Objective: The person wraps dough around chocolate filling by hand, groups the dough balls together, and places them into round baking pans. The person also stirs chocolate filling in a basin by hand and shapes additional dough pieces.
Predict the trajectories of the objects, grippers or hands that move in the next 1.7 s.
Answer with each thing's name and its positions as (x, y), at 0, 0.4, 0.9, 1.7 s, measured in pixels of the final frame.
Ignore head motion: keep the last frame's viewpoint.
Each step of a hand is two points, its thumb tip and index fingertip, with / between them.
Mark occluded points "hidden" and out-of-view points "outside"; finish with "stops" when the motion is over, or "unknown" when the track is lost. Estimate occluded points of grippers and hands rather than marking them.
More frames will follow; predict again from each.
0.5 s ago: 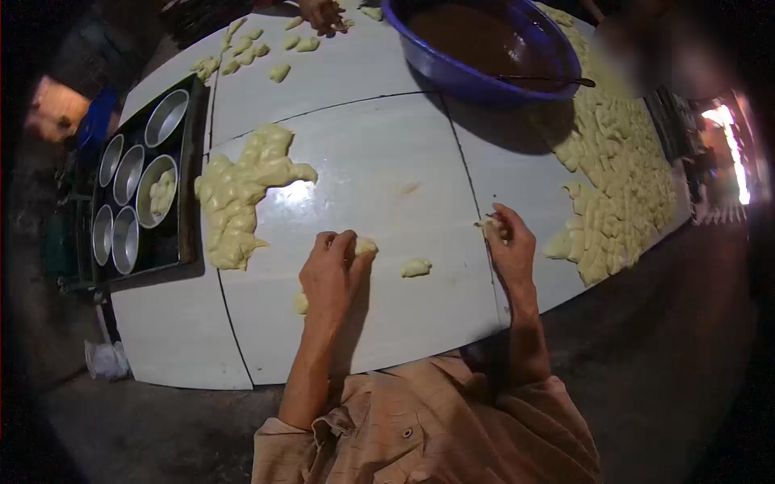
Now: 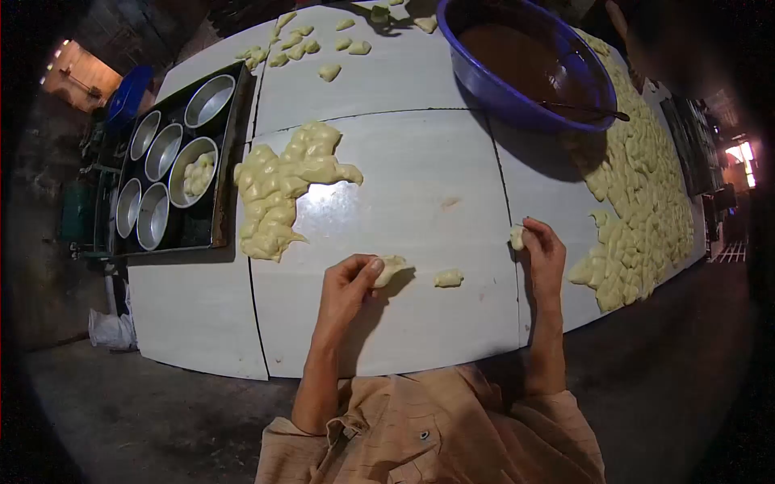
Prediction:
flattened pale dough piece: (389, 269) (319, 307) (339, 314) (437, 256)
small pale dough lump: (517, 237) (428, 235) (472, 224) (541, 207)
small oblong dough piece: (448, 280) (448, 280) (448, 280) (450, 245)
left hand: (380, 259)/(384, 265) (310, 307)/(319, 308) (326, 311)/(334, 306) (428, 265)/(424, 254)
right hand: (527, 232)/(524, 222) (441, 225)/(429, 220) (533, 196)/(540, 189) (445, 257)/(445, 239)

